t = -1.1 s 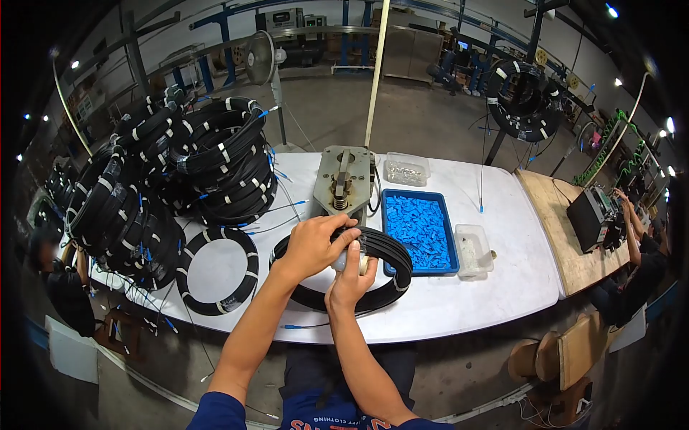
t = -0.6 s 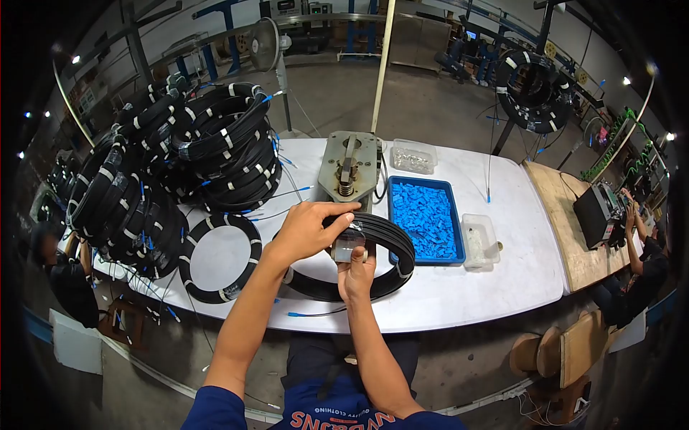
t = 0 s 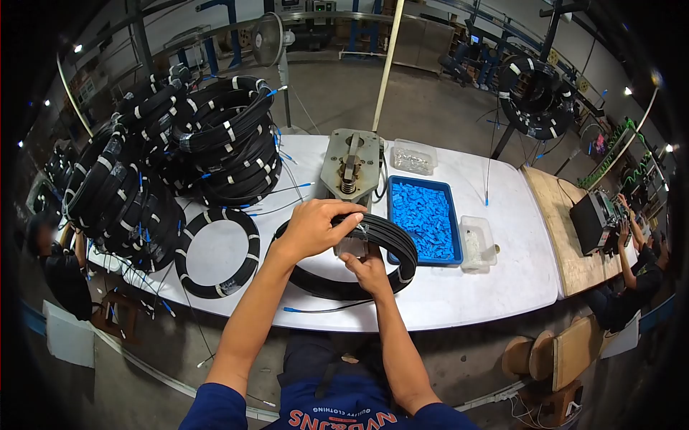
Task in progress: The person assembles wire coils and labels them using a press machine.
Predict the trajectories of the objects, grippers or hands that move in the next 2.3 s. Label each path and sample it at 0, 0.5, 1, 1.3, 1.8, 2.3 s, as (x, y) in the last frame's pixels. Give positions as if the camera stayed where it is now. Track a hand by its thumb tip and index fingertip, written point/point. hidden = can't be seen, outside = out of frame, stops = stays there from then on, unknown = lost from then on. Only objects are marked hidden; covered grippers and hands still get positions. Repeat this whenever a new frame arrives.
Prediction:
small roll of whitish wrapping film: (351, 247) (353, 227) (355, 206) (354, 206) (349, 203) (354, 192)
left hand: (358, 219)/(362, 211) (353, 221)/(356, 213) (350, 225)/(338, 172) (352, 228)/(346, 187) (349, 225)/(343, 190) (347, 218)/(331, 169)
right hand: (341, 255)/(351, 235) (347, 232)/(362, 208) (362, 215)/(370, 197) (359, 218)/(369, 194) (388, 210)/(388, 190) (358, 194)/(355, 187)

